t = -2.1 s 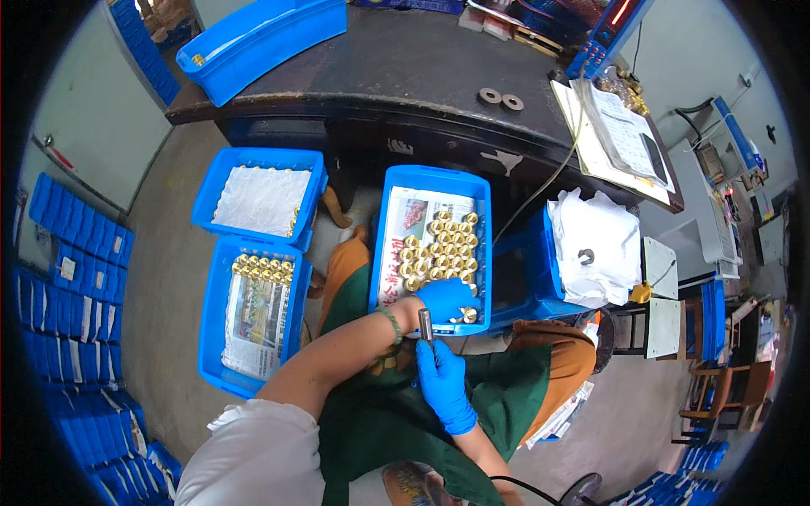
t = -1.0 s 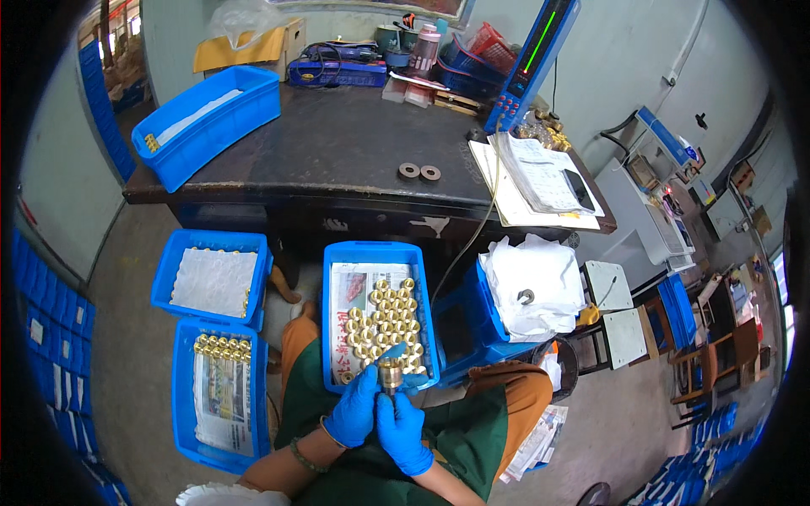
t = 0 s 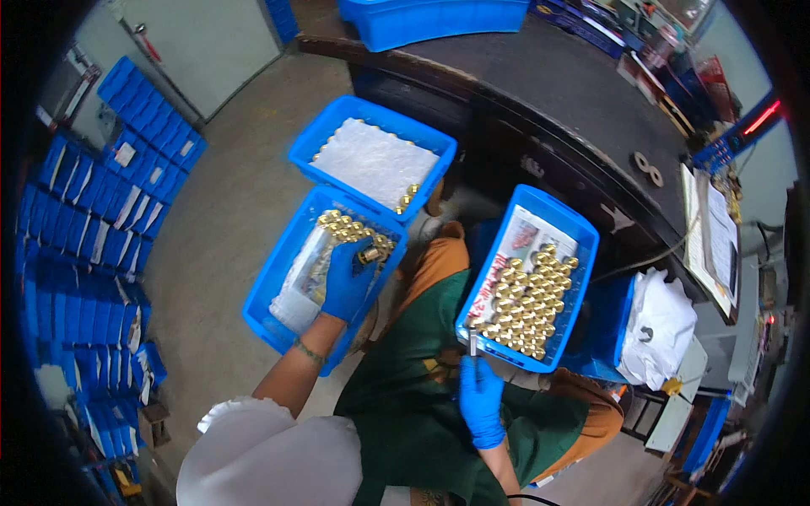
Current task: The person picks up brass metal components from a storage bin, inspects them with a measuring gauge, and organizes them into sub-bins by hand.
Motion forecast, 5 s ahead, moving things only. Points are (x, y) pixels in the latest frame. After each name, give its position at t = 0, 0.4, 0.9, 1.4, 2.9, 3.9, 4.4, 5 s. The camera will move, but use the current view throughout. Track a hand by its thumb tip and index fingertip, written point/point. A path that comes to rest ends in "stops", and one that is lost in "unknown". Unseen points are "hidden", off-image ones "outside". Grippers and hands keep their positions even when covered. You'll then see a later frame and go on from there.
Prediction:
cylindrical steel gauge probe with cable: (473, 345) (481, 347) (477, 345) (502, 345) (506, 362) (487, 341) (494, 346) (515, 343)
round brass component: hidden hidden hidden (520, 250) (525, 348) (339, 253) hidden hidden
round brass component: hidden hidden hidden hidden hidden hidden (522, 272) (528, 321)
left hand: (376, 266)/(366, 244) (361, 265)/(352, 237) (496, 281)/(507, 264) (529, 260)/(525, 242) (519, 361)/(534, 324) (350, 249)/(344, 246) (523, 281)/(510, 275) (524, 330)/(529, 323)
right hand: (464, 363)/(464, 369) (472, 365)/(469, 372) (469, 363)/(467, 370) (494, 363)/(487, 367) (488, 372)/(492, 365) (477, 361)/(471, 369) (485, 366)/(481, 367) (502, 356)/(496, 358)

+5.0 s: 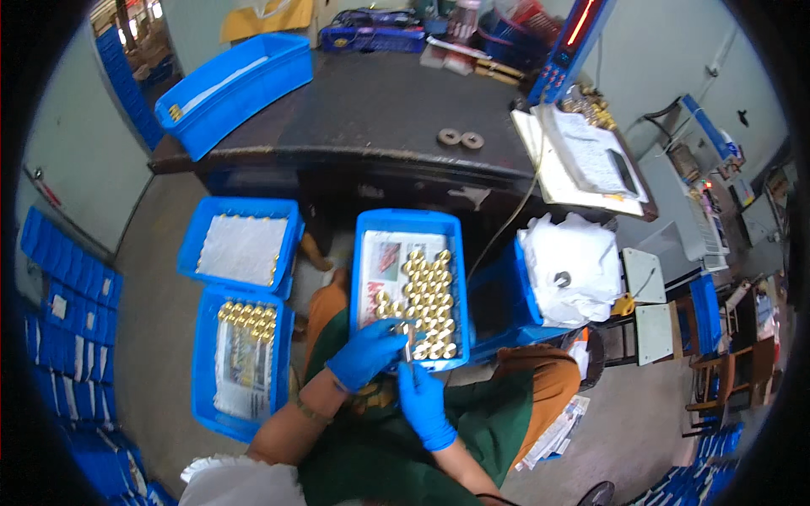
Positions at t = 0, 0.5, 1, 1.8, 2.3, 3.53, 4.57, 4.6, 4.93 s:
cylindrical steel gauge probe with cable: (409, 353) (414, 360) (419, 367) (394, 358) (379, 361) hidden (398, 354) (397, 350) (398, 357)
round brass component: (405, 329) (398, 345) (420, 349) (246, 338) hidden hidden hidden hidden hidden
round brass component: hidden hidden hidden hidden hidden (402, 347) (243, 332) (238, 333) (235, 334)
left hand: (403, 339)/(410, 330) (416, 349)/(427, 336) (419, 365)/(416, 330) (250, 331)/(247, 333) (368, 305)/(375, 295) (423, 353)/(429, 335) (256, 327)/(249, 320) (244, 329)/(236, 324) (239, 326)/(234, 331)
right hand: (400, 369)/(400, 373) (393, 375)/(396, 373) (405, 377)/(406, 376) (395, 375)/(394, 388) (375, 378)/(375, 382) (398, 376)/(401, 377) (392, 372)/(391, 379) (395, 368)/(392, 378) (395, 374)/(394, 387)

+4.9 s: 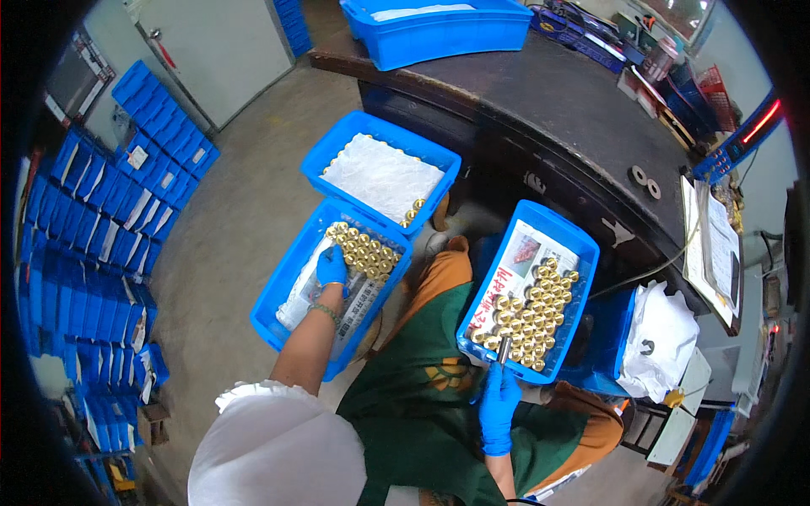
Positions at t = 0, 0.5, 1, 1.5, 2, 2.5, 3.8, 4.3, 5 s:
cylindrical steel gauge probe with cable: (504, 352) (541, 357) (528, 365) (542, 364) (535, 358) (536, 348) (513, 357) (503, 345) (492, 348)
round brass component: hidden (549, 275) (549, 275) (549, 275) (550, 299) (550, 328) (525, 342) (323, 250) hidden
left hand: (340, 247)/(331, 250) (389, 163)/(412, 153) (496, 226)/(519, 215) (591, 260)/(616, 242) (540, 269)/(525, 263) (544, 335)/(547, 324) (514, 354)/(524, 322) (330, 242)/(326, 240) (508, 288)/(518, 271)
right hand: (494, 367)/(484, 377) (531, 371)/(515, 378) (518, 380)/(505, 387) (528, 379)/(515, 378) (522, 371)/(510, 377) (524, 361)/(517, 366) (494, 366)/(495, 362) (496, 360)/(487, 372) (485, 365)/(481, 366)

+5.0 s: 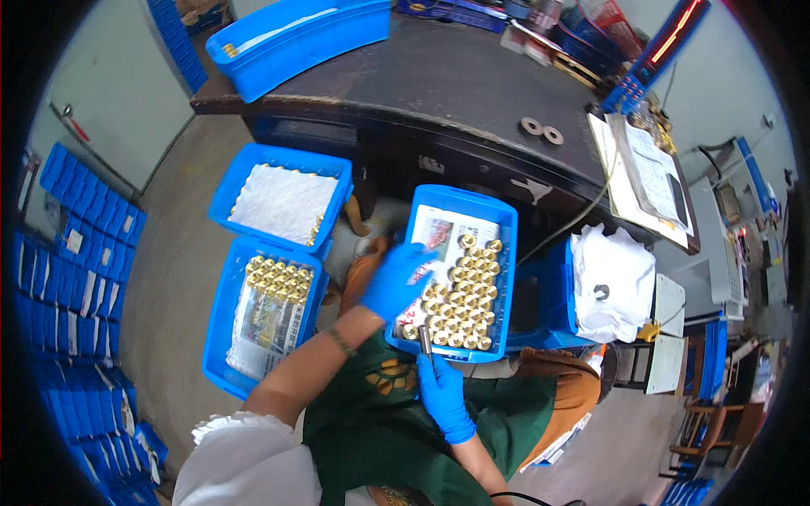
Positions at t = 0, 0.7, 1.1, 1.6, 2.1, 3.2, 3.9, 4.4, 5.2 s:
cylindrical steel gauge probe with cable: (425, 342) (457, 334) (462, 341) (467, 353) (395, 355) (421, 349) (455, 346) (451, 359) (399, 349)
round brass component: hidden (465, 314) (463, 324) (474, 341) (381, 318) hidden hidden hidden hidden
round brass component: hidden hidden hidden hidden hidden hidden (461, 326) (456, 333) (389, 313)
left hand: (426, 277)/(431, 258) (461, 320)/(473, 309) (458, 337)/(462, 320) (465, 353)/(474, 319) (384, 334)/(374, 297) (434, 292)/(445, 279) (465, 340)/(474, 318) (467, 337)/(481, 327) (390, 327)/(379, 292)
right hand: (422, 360)/(421, 362) (450, 348)/(438, 358) (447, 356)/(449, 358) (451, 364)/(450, 363) (392, 375)/(401, 380) (414, 369)/(414, 372) (445, 359)/(449, 361) (441, 362)/(441, 363) (398, 369)/(404, 370)

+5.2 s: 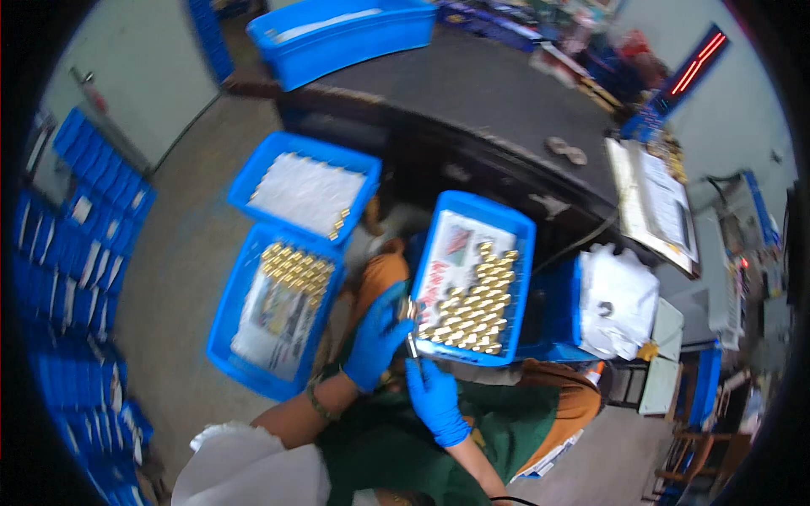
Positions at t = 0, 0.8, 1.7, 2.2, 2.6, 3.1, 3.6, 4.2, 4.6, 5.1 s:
cylindrical steel gauge probe with cable: (413, 347) (432, 342) (452, 336) (461, 337) (466, 338) (470, 347) (489, 358) (451, 345) stops
round brass component: hidden hidden (452, 286) (457, 288) (474, 292) (476, 325) (499, 344) (454, 325) (273, 295) hidden
left hand: (408, 324)/(399, 289) (317, 302)/(286, 271) (462, 289)/(457, 284) (465, 296)/(455, 289) (477, 286)/(477, 283) (485, 340)/(490, 320) (488, 336)/(506, 329) (446, 340)/(446, 304) (283, 289)/(281, 285) (314, 280)/(297, 268)
right hand: (410, 366)/(415, 367) (427, 361)/(424, 366) (447, 357)/(441, 359) (451, 356)/(443, 361) (460, 355)/(449, 361) (458, 356)/(465, 358) (476, 362)/(473, 364) (438, 360)/(438, 355) (437, 357)/(430, 362) (437, 362)/(434, 362)

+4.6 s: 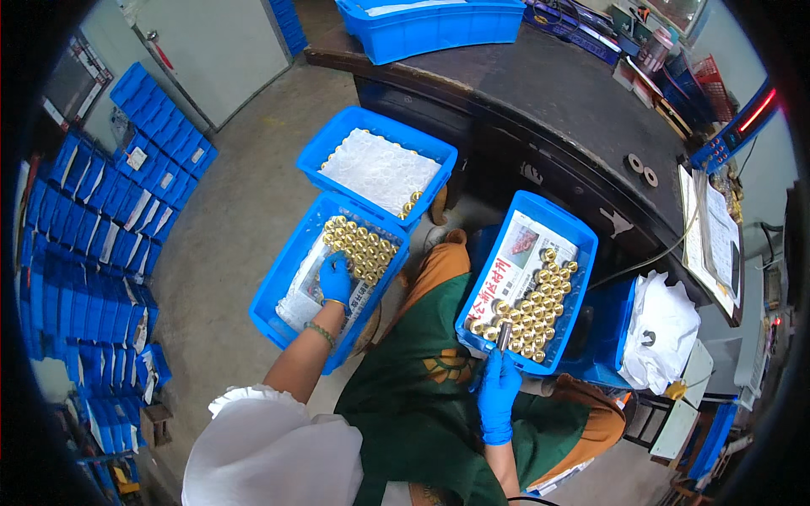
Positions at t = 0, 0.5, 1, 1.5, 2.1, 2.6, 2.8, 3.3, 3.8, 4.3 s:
cylindrical steel gauge probe with cable: (504, 338) (502, 342) (509, 349) (510, 345) (515, 357) (533, 367) (534, 364) (485, 342) (498, 341) (497, 342)
round brass component: hidden hidden hidden (524, 325) (532, 334) (551, 354) (552, 352) (457, 281) (336, 258) hidden
left hand: (347, 259)/(345, 255) (382, 256)/(368, 241) (507, 306)/(528, 298) (526, 338)/(538, 321) (546, 352)/(557, 340) (542, 346)/(558, 337) (545, 362)/(561, 335) (458, 294)/(458, 272) (345, 255)/(338, 256) (526, 319)/(526, 308)
right hand: (490, 355)/(482, 359) (489, 360)/(485, 359) (497, 364)/(489, 371) (500, 358)/(489, 358) (513, 362)/(502, 376) (522, 367)/(506, 372) (522, 371)/(507, 371) (477, 358)/(469, 366) (490, 359)/(477, 372) (490, 357)/(477, 371)

